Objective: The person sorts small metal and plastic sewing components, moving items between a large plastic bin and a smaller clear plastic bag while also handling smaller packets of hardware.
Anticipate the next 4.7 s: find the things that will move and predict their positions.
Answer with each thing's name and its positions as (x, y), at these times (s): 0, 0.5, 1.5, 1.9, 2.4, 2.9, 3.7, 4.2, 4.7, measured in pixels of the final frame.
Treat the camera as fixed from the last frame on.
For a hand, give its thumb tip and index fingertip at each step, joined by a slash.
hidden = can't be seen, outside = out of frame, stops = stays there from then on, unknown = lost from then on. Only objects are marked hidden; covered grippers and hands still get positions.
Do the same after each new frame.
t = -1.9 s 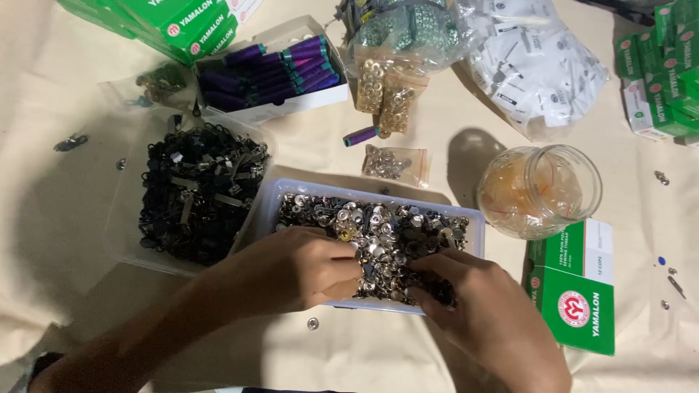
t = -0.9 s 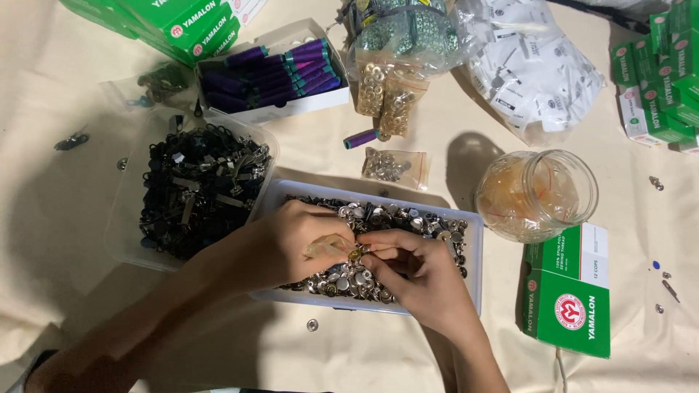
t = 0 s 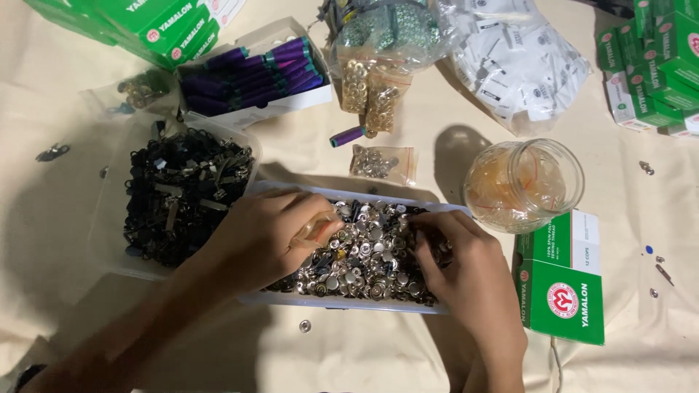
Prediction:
small clear plastic bag: (312, 230) (314, 230) (316, 238) (310, 236) (317, 248) (312, 235) (317, 245) (313, 232) (314, 250)
left hand: (330, 225)/(321, 225) (326, 229)/(326, 235) (334, 266)/(345, 236) (330, 240)/(336, 236) (339, 246)/(329, 244) (323, 236)/(329, 244) (340, 254)/(336, 243) (333, 230)/(330, 235) (326, 246)/(317, 259)
right hand: (420, 240)/(411, 221) (405, 240)/(392, 225) (354, 253)/(352, 239) (354, 261)/(346, 242) (359, 249)/(352, 240) (364, 253)/(356, 236) (367, 246)/(363, 228) (385, 252)/(364, 230) (371, 245)/(364, 239)

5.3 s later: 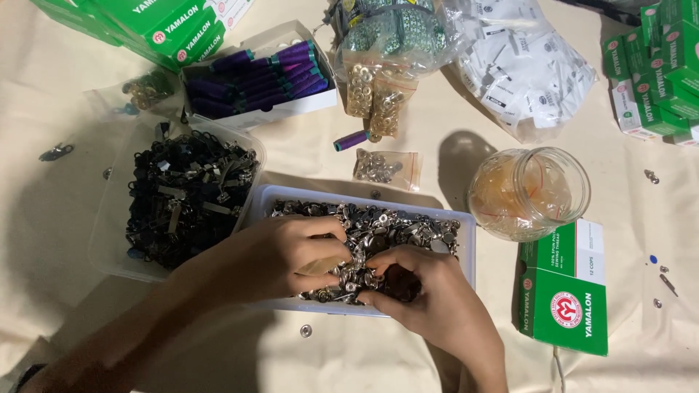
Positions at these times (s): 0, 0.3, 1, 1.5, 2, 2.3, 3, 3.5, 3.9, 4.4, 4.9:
small clear plastic bag: (320, 265) (324, 263) (323, 260) (322, 268) (325, 260) (321, 247) (319, 255) (320, 253) (320, 244) (312, 231) (325, 266)
left hand: (338, 279)/(324, 273) (343, 281)/(335, 266) (341, 254)/(330, 257) (341, 263)/(336, 268) (345, 263)/(335, 258) (342, 244)/(348, 234) (343, 289)/(341, 255) (344, 253)/(334, 251) (339, 246)/(345, 237) (347, 254)/(325, 236) (350, 289)/(345, 261)
right hand: (362, 297)/(371, 271) (369, 267)/(362, 262) (380, 264)/(369, 258) (391, 255)/(382, 244) (374, 262)/(363, 249) (397, 238)/(391, 215) (365, 271)/(367, 236) (367, 265)/(360, 252) (368, 267)/(359, 249) (395, 250)/(399, 232) (399, 270)/(397, 247)

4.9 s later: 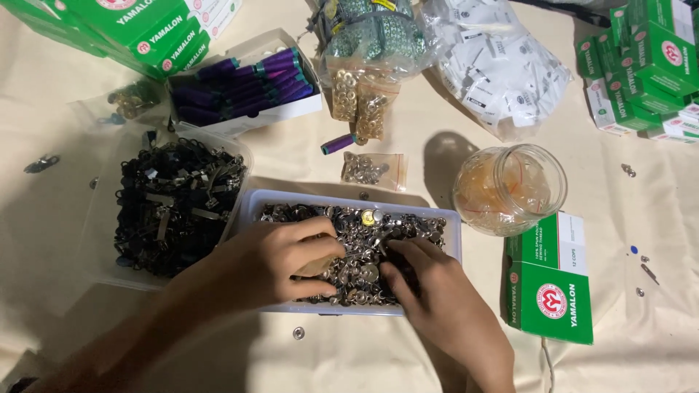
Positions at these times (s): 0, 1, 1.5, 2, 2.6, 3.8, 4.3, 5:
small clear plastic bag: (312, 266) (314, 252) (314, 258) (312, 264) (313, 265) (318, 285) (318, 268) (302, 233)
left hand: (338, 288)/(333, 261) (337, 263)/(341, 239) (339, 273)/(349, 245) (342, 270)/(358, 239) (339, 257)/(340, 253) (341, 304)/(325, 278) (339, 264)/(344, 247) (326, 227)/(299, 239)
right hand: (386, 268)/(384, 246) (365, 262)/(362, 239) (357, 272)/(352, 244) (368, 280)/(354, 242) (365, 271)/(357, 241) (417, 264)/(396, 238) (364, 286)/(383, 228) (301, 296)/(366, 232)

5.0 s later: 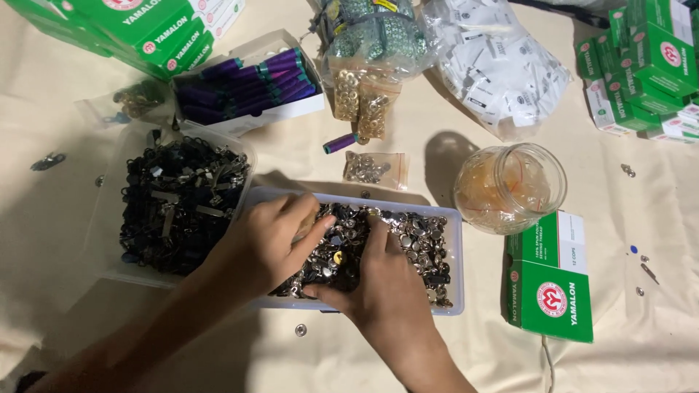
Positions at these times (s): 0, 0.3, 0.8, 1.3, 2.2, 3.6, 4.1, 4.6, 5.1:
small clear plastic bag: (305, 229) (306, 231) (309, 234) (311, 236) (302, 234) (310, 250) (314, 254) (316, 256) (314, 266)
left hand: (329, 223)/(302, 234) (335, 226)/(309, 236) (341, 239)/(329, 228) (330, 240)/(330, 228) (331, 226)/(332, 217) (322, 240)/(333, 234) (335, 246)/(329, 243) (342, 247)/(340, 245) (350, 255)/(349, 248)
right hand: (303, 292)/(368, 229) (329, 271)/(371, 222) (360, 254)/(357, 228) (361, 265)/(355, 224) (363, 255)/(362, 235) (373, 252)/(365, 238) (372, 245)/(362, 236) (361, 258)/(356, 243) (357, 270)/(365, 244)

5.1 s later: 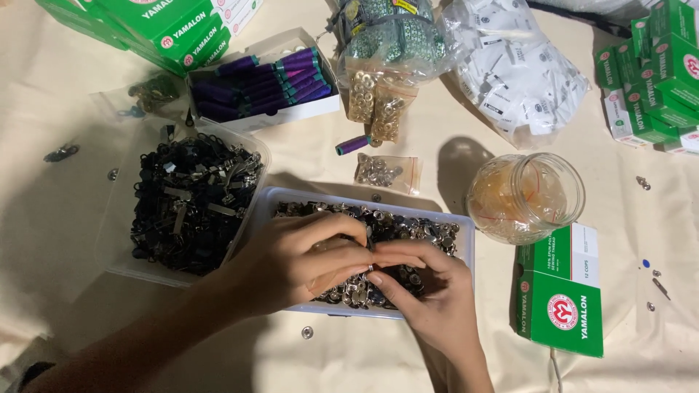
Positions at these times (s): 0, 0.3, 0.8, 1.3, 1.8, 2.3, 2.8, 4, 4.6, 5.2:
small clear plastic bag: (329, 270) (333, 276) (331, 270) (336, 275) (341, 285) (345, 262) (328, 239) (333, 237) (333, 241) (330, 229)
left hand: (366, 260)/(365, 253) (369, 257)/(374, 261) (370, 269)/(370, 254) (375, 302)/(377, 240) (368, 288)/(385, 255) (366, 273)/(370, 241) (358, 243)/(348, 228) (356, 242)/(344, 231) (357, 252)/(349, 237) (348, 226)/(341, 225)
right hand: (370, 275)/(379, 248) (368, 278)/(379, 255) (390, 261)/(389, 243) (389, 269)/(388, 266) (355, 302)/(352, 289) (373, 279)/(368, 263) (376, 254)/(376, 233) (342, 288)/(364, 247) (379, 255)/(377, 238) (398, 246)/(390, 225)

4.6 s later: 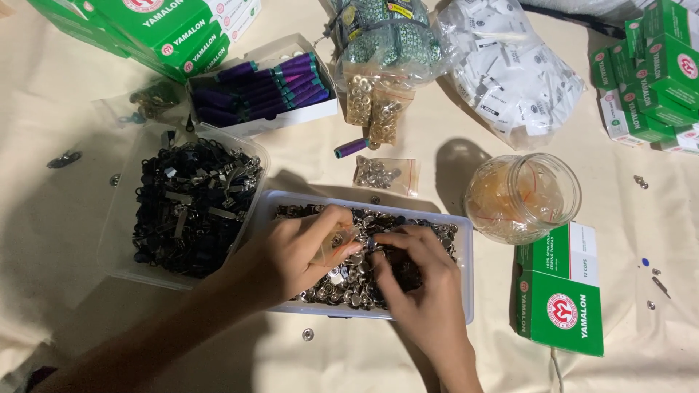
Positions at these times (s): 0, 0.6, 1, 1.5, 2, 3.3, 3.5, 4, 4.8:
small clear plastic bag: (332, 243) (328, 231) (335, 243) (333, 229) (338, 244) (322, 229) (308, 212) (294, 207) (291, 194)
left hand: (356, 254)/(347, 239) (347, 228)/(340, 228) (355, 251)/(352, 241) (347, 231)/(343, 230) (352, 251)/(355, 239) (347, 235)/(338, 225) (327, 207)/(324, 203) (309, 217)/(305, 175) (319, 190)/(310, 170)
right hand: (378, 257)/(375, 240) (396, 248)/(388, 227) (374, 255)/(374, 242) (389, 252)/(382, 229) (351, 273)/(357, 243) (388, 249)/(386, 234) (361, 265)/(365, 239) (319, 279)/(318, 254) (310, 239)/(310, 223)

